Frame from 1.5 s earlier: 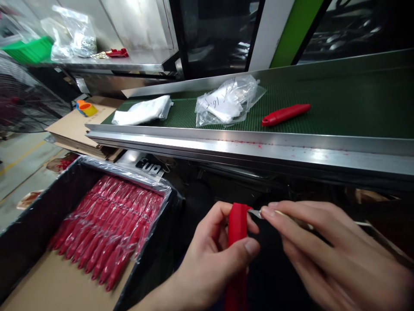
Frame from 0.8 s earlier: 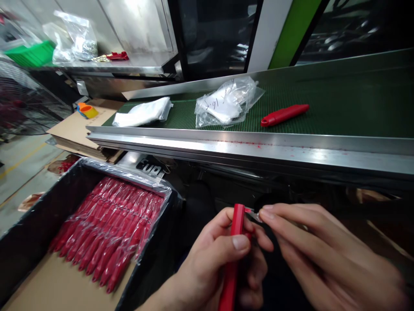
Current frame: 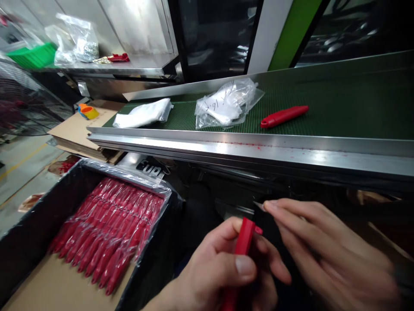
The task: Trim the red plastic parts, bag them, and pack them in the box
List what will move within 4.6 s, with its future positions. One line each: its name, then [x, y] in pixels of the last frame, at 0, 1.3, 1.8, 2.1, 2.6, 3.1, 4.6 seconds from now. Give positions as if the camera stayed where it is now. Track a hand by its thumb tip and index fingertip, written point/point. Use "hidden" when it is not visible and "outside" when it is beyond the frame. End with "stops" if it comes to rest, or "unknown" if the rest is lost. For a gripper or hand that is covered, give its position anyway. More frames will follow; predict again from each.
red plastic handle part: [238, 266] [228, 273] [213, 219] [214, 218] [201, 206] [233, 183] [227, 202]
slim metal trimming knife: [285, 218] [304, 206] [267, 241] [246, 261] [354, 108] [343, 131] [343, 131]
left hand: [248, 254]/[258, 244] [226, 225]/[252, 246] [205, 186]/[220, 182] [205, 186]/[219, 181] [210, 194]/[205, 178] [221, 201]/[206, 167] [195, 208]/[196, 202]
right hand: [288, 230]/[269, 213] [305, 224]/[295, 204] unknown

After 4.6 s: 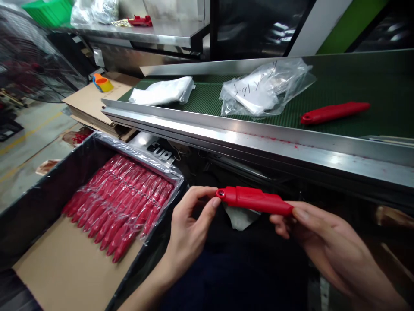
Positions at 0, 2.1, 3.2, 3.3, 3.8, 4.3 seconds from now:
red plastic handle part: [254, 200] hidden [225, 222] [225, 223] [244, 219] [274, 229]
small clear plastic bag: hidden hidden [239, 222] [245, 219] [259, 212] [249, 201]
right hand: [294, 209]/[274, 209] [267, 90]/[272, 87] [248, 209]/[239, 216] [247, 217]/[240, 225] [250, 235]/[241, 222] [310, 267]/[310, 261]

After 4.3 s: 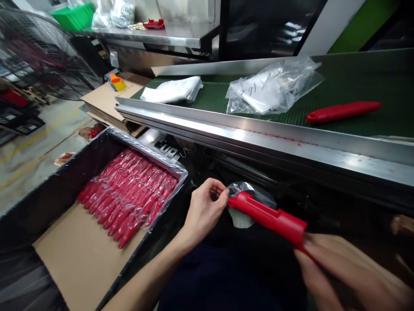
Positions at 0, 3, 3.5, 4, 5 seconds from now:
red plastic handle part: [270, 219] [156, 226] hidden hidden hidden
small clear plastic bag: [249, 194] [156, 226] hidden hidden hidden
small clear plastic bag: hidden hidden hidden [268, 105] [255, 186]
left hand: [226, 190]/[226, 194] [146, 236]/[145, 237] unknown

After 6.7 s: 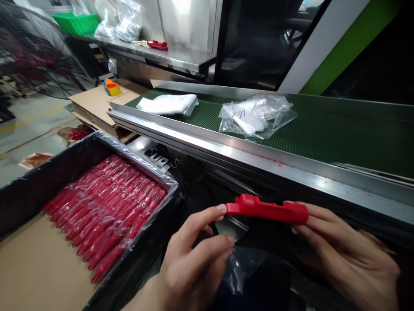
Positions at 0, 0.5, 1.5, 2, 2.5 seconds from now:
red plastic handle part: [267, 210] [252, 212] [242, 208] [232, 239] [224, 242]
small clear plastic bag: [247, 266] [237, 258] [223, 237] [222, 222] [219, 229]
left hand: [216, 244]/[235, 243] [213, 244]/[228, 240] [203, 227]/[214, 223] [204, 208]/[205, 211] [209, 211]/[211, 215]
right hand: [299, 231]/[293, 222] [285, 226]/[278, 223] [276, 238]/[267, 228] [266, 287]/[256, 274] [268, 282]/[238, 267]

